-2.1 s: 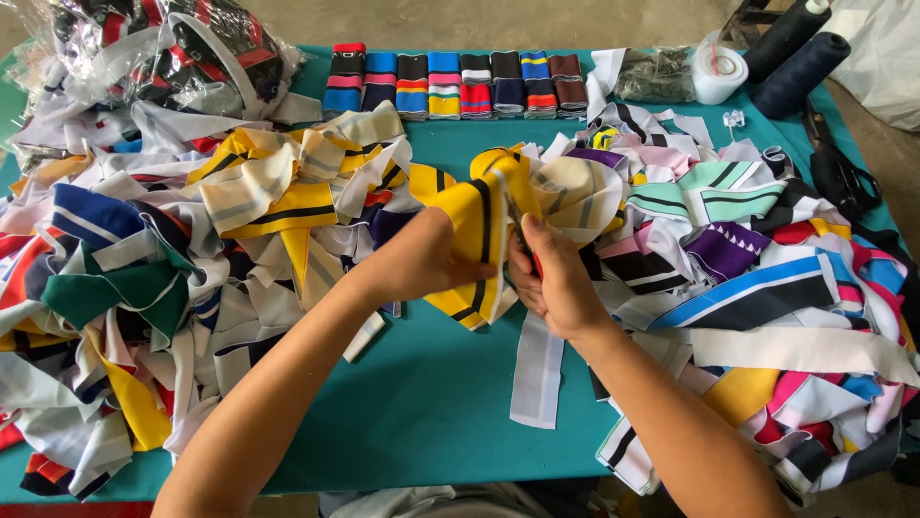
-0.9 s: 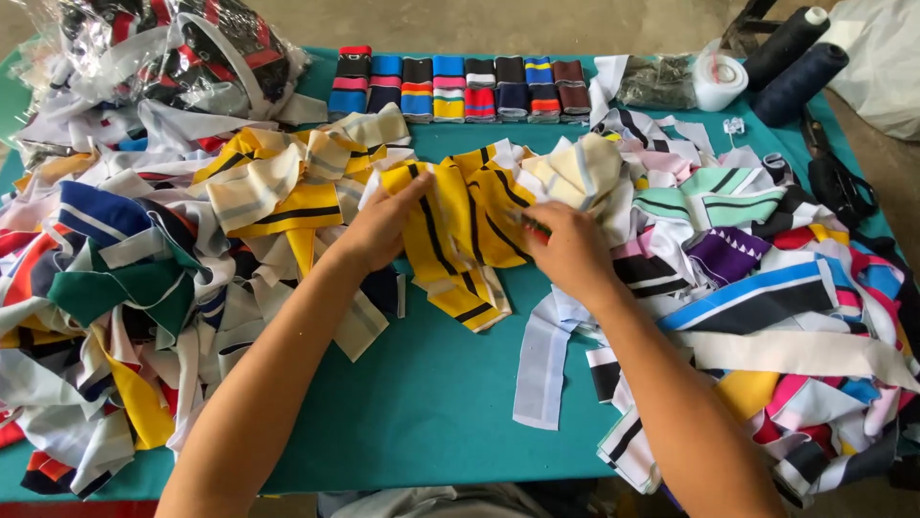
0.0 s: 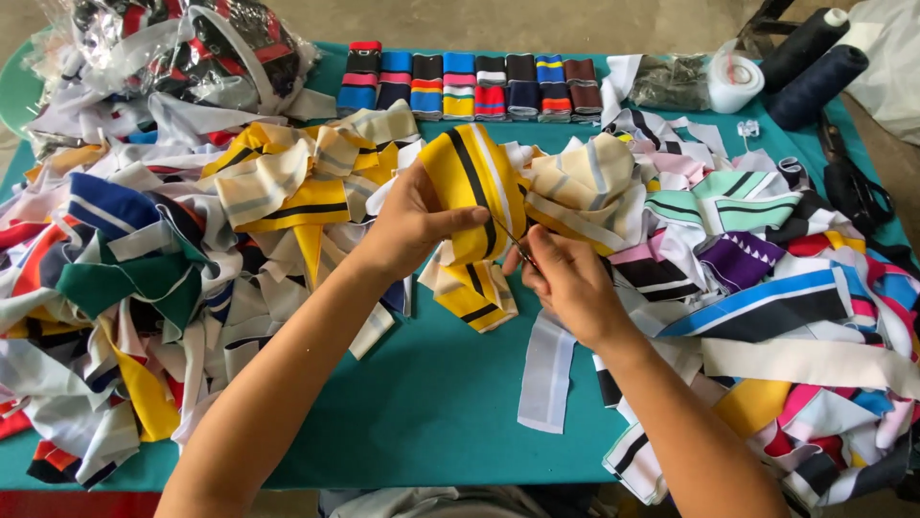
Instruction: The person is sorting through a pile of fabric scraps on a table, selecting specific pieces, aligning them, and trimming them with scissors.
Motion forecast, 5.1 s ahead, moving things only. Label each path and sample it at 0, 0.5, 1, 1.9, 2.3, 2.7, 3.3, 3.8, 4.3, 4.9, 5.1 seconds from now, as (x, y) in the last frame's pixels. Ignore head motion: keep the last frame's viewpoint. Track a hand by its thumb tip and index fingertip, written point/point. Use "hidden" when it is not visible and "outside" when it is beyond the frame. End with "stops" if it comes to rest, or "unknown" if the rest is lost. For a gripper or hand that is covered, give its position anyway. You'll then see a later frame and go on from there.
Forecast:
yellow fabric with black stripes: (469, 187) (471, 187) (477, 190) (478, 204) (474, 202) stops
small red-handled thread snips: (523, 250) (522, 242) (523, 239) (509, 232) (506, 231) (506, 236) (501, 245) (507, 246) (504, 243) (496, 247) (493, 250)
left hand: (490, 215)/(479, 156) (492, 231)/(473, 157) (496, 242)/(484, 169) (486, 209)/(480, 203) (487, 206)/(475, 198) (482, 198)/(474, 227) (461, 199)/(470, 225) (471, 211)/(473, 225) (495, 223)/(476, 222) (473, 197)/(460, 202) (469, 198)/(460, 208)
right hand: (539, 228)/(508, 271) (535, 222)/(508, 271) (540, 224)/(515, 270) (519, 212)/(503, 257) (518, 211)/(506, 267) (516, 214)/(508, 274) (505, 225)/(509, 284) (525, 228)/(501, 280) (523, 230)/(496, 271) (510, 230)/(491, 270) (502, 231)/(490, 281)

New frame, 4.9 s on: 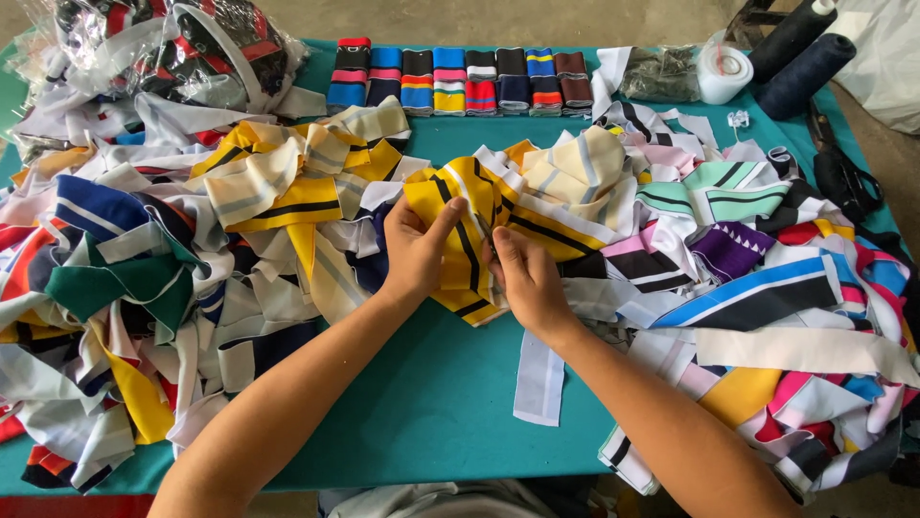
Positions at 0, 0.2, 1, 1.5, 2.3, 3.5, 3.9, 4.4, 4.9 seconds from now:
left hand: (465, 192)/(453, 198) (461, 193)/(453, 203) (471, 212)/(469, 220) (479, 206)/(469, 216) (480, 204)/(470, 214) (500, 218)/(470, 201) stops
right hand: (503, 225)/(485, 265) (496, 226)/(485, 276) (521, 223)/(495, 271) (517, 227)/(490, 267) (508, 212)/(495, 260) stops

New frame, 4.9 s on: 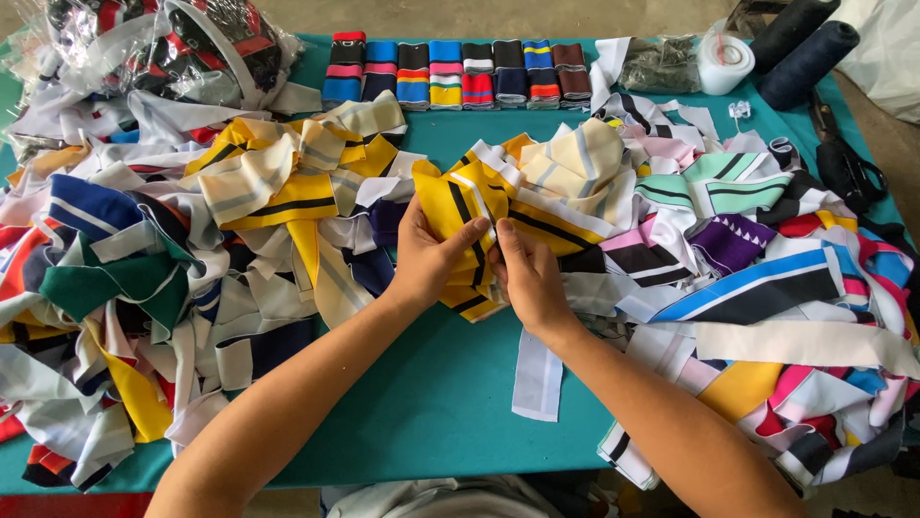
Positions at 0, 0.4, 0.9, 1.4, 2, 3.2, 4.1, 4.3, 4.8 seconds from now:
yellow fabric with black stripes: (463, 201) (463, 202) (463, 203) (463, 203) (466, 202) (469, 208) (448, 190) (460, 182) (487, 193)
small red-handled thread snips: (494, 232) (494, 230) (496, 230) (496, 230) (499, 228) (499, 233) (561, 199) (562, 194) (562, 191)
left hand: (493, 218)/(463, 196) (493, 220)/(462, 194) (493, 225)/(463, 194) (496, 226)/(464, 195) (499, 229)/(467, 198) (497, 237)/(473, 204) (445, 169)/(449, 198) (479, 212)/(484, 227) (482, 195)/(491, 184)
right hand: (505, 215)/(490, 259) (504, 216)/(493, 260) (505, 214)/(494, 258) (506, 210)/(494, 256) (508, 212)/(498, 257) (507, 212)/(507, 264) (520, 192)/(536, 194) (517, 176)/(527, 201) (515, 185)/(522, 175)

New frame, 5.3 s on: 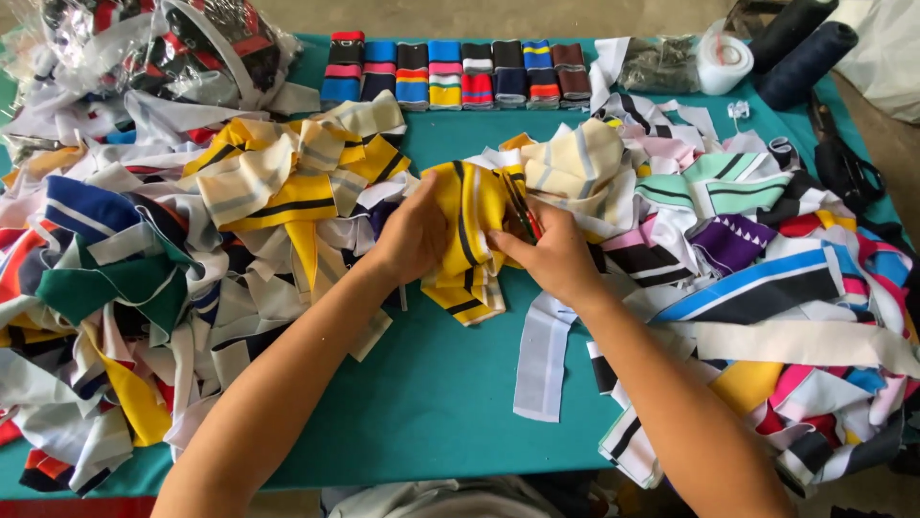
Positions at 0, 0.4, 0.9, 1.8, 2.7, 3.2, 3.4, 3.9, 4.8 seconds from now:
small red-handled thread snips: (526, 216) (547, 205) (510, 232) (494, 235) (505, 236) (504, 235) (505, 234) (506, 233) (512, 233)
left hand: (438, 156)/(472, 181) (480, 224)/(489, 212) (464, 198)/(464, 192) (476, 208)/(463, 186) (494, 220)/(478, 200) (496, 223)/(481, 202) (497, 224)/(480, 200) (498, 228)/(480, 204) (506, 238)/(490, 216)
right hand: (485, 226)/(495, 211) (502, 214)/(517, 200) (515, 221)/(491, 234) (515, 231)/(488, 258) (517, 224)/(497, 259) (517, 222)/(498, 257) (519, 221)/(501, 259) (518, 216)/(502, 257) (524, 217)/(510, 264)

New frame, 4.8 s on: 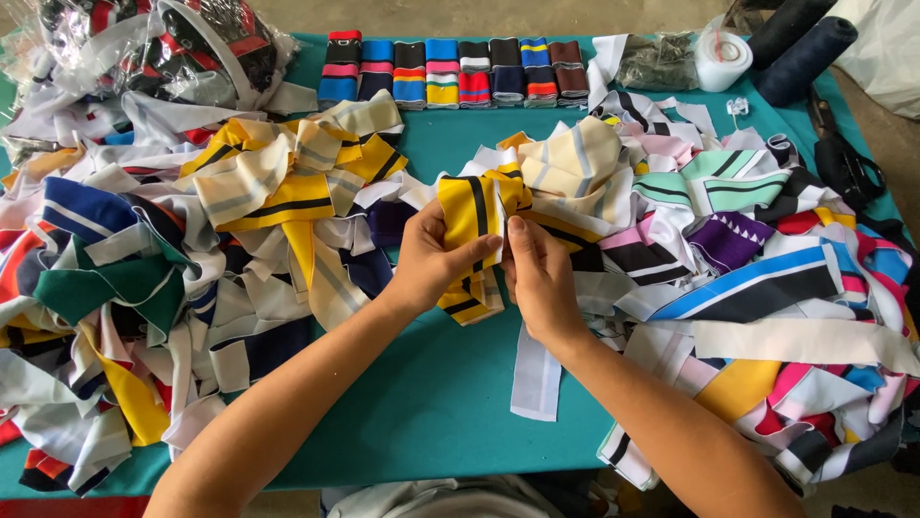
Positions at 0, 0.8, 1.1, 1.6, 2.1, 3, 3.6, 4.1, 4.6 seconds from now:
left hand: (501, 238)/(485, 216) (502, 243)/(484, 215) (507, 245)/(490, 214) (512, 253)/(495, 212) (513, 259)/(496, 210) (510, 270)/(496, 215) stops
right hand: (519, 216)/(505, 263) (518, 212)/(508, 265) (520, 212)/(509, 263) (524, 209)/(514, 264) (527, 205)/(515, 265) (531, 206)/(514, 253) (532, 203)/(524, 255) stops

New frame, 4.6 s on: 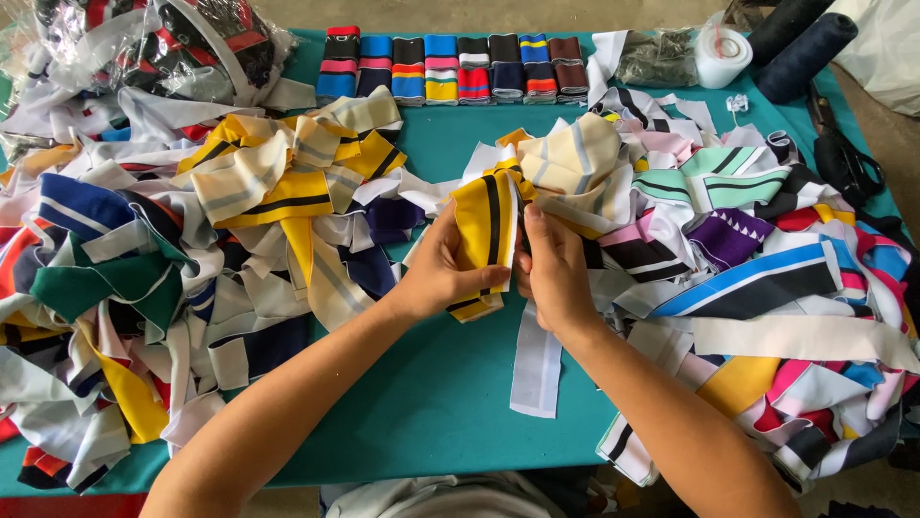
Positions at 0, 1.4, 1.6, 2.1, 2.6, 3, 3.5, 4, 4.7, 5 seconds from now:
yellow fabric with black stripes: (484, 220) (502, 201) (503, 211) (462, 212) (458, 233) (454, 206) (465, 196) (474, 216) (465, 220) (460, 209)
small red-handled thread snips: (523, 233) (568, 216) (556, 212) (522, 240) (532, 211) (538, 220) (560, 207) (545, 202) (500, 234) (500, 243)
left hand: (513, 273)/(500, 216) (435, 179)/(454, 229) (439, 168)/(467, 235) (436, 162)/(455, 180) (469, 194)/(476, 207) (393, 144)/(429, 164) (401, 148)/(463, 163) (474, 209)/(475, 189) (451, 167)/(467, 186) (432, 157)/(450, 162)
right hand: (532, 200)/(523, 254) (529, 197)/(550, 226) (508, 203)/(534, 197) (484, 259)/(501, 233) (488, 225)/(493, 208) (501, 232)/(502, 233) (513, 206)/(522, 208) (529, 200)/(513, 204) (506, 217)/(486, 253) (499, 219)/(489, 259)

